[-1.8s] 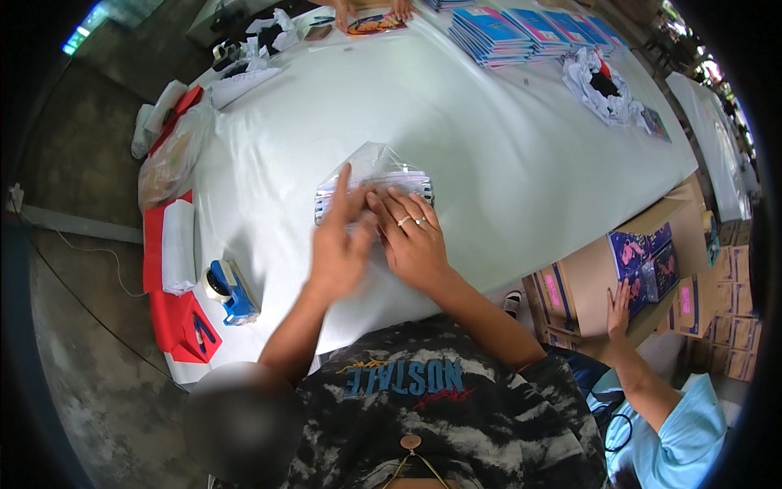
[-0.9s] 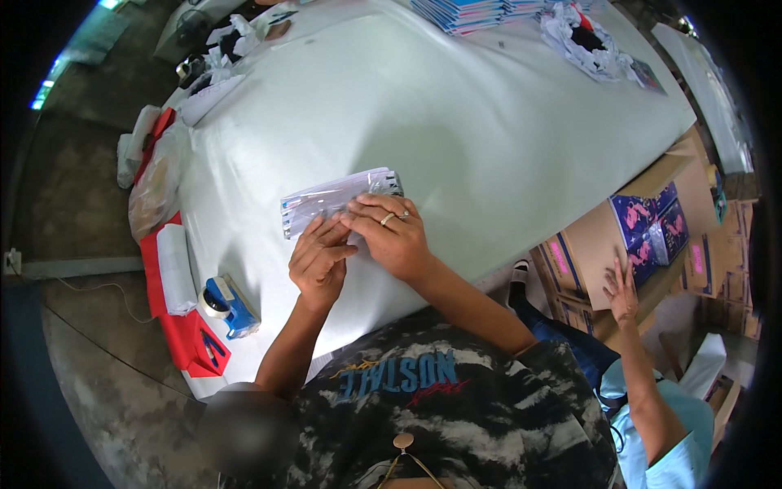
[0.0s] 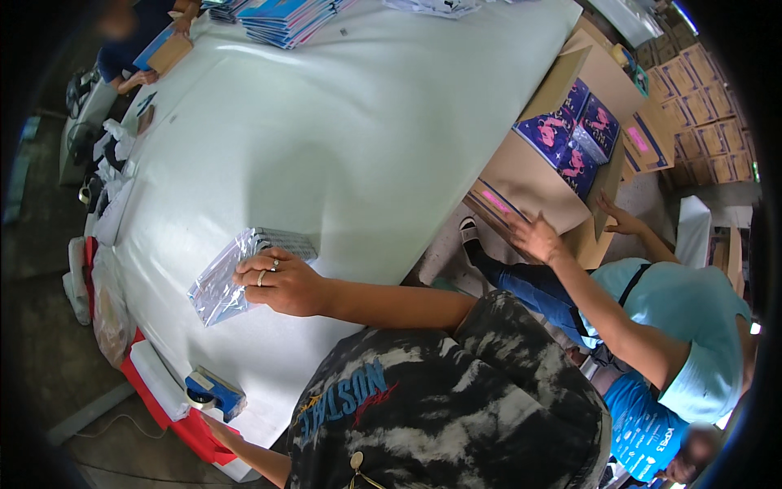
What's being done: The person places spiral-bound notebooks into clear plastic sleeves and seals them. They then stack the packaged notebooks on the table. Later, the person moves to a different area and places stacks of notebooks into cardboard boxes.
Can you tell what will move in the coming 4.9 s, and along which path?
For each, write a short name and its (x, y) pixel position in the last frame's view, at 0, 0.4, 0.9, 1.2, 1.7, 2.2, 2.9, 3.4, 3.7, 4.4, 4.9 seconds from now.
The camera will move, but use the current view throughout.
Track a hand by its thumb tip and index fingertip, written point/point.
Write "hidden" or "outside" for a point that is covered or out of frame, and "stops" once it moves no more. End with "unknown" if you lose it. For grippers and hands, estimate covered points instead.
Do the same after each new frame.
plastic-wrapped pack of purple spiral notebooks: (248, 274) (253, 267) (253, 265) (254, 264) (253, 267) (245, 262) (245, 270) (294, 282) (299, 230) (492, 123) (542, 124)
left hand: (204, 414)/(207, 421) (203, 403)/(216, 401) (206, 399)/(214, 396) (209, 399)/(214, 395) (210, 408)/(213, 401) (170, 410)/(177, 400) (270, 285)/(279, 298) (257, 286)/(287, 274) (285, 256)/(293, 243) (486, 111)/(481, 113) (525, 101)/(510, 82)
right hand: (252, 297)/(253, 300) (257, 286)/(260, 289) (258, 286)/(255, 285) (256, 286)/(256, 285) (258, 287)/(258, 288) (259, 276)/(266, 281) (260, 287)/(227, 282) (330, 318)/(301, 308) (357, 268)/(353, 231) (447, 335)/(468, 329) (436, 347)/(456, 347)

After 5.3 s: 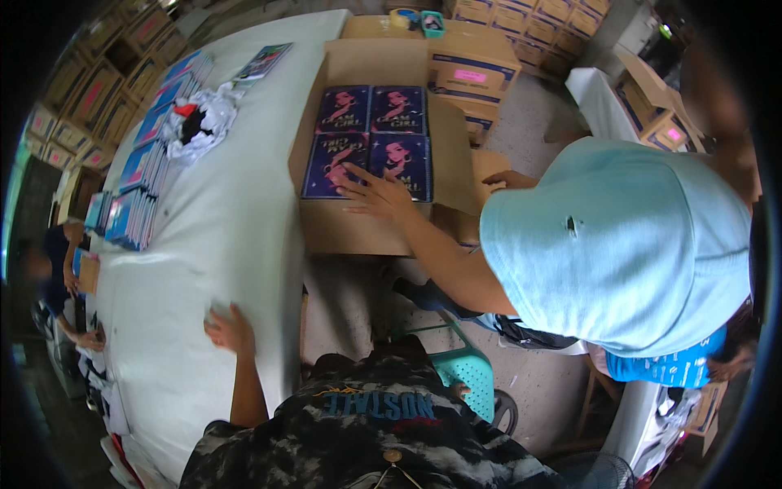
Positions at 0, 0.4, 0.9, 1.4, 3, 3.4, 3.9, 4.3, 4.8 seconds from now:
left hand: (233, 304)/(211, 305) (232, 340)/(213, 340) (239, 333)/(220, 330) stops
right hand: (449, 382)/(465, 368) (447, 375)/(460, 359) (438, 383)/(450, 369) (449, 411)/(457, 395) (442, 402)/(464, 385) (443, 403)/(461, 385) (439, 402)/(463, 384) stops

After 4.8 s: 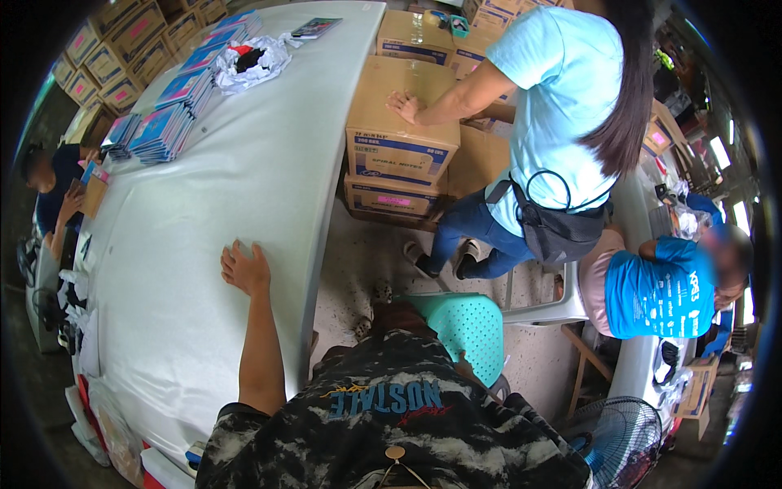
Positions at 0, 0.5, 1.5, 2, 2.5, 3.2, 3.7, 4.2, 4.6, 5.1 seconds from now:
right hand: (438, 366)/(461, 351) (441, 364)/(461, 352) (436, 363)/(464, 350) (438, 363)/(463, 351) (427, 351)/(452, 335) (429, 347)/(447, 334) (433, 349)/(451, 337) (434, 344)/(451, 333) (429, 345)/(450, 332) (427, 343)/(445, 333)

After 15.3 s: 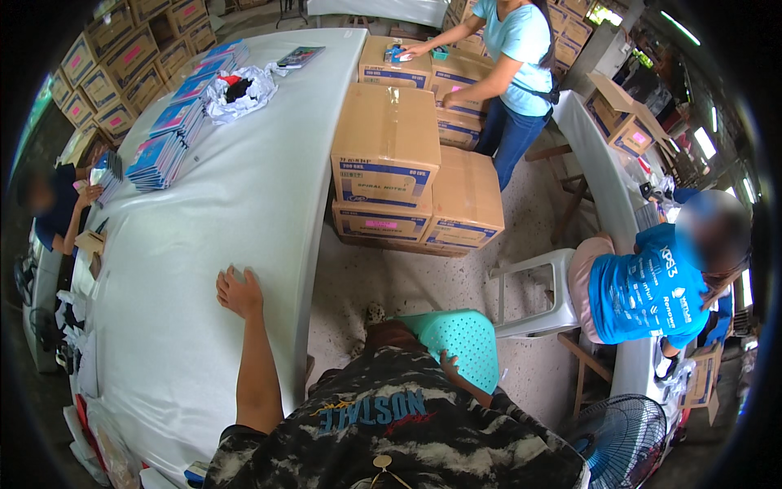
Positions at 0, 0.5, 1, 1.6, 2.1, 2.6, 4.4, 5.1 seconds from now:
right hand: (433, 364)/(436, 353) (438, 361)/(447, 353) (429, 362)/(434, 351) (442, 367)/(442, 353) (422, 341)/(428, 330) (421, 335)/(425, 324) (430, 360)/(434, 351) (423, 349)/(427, 347)

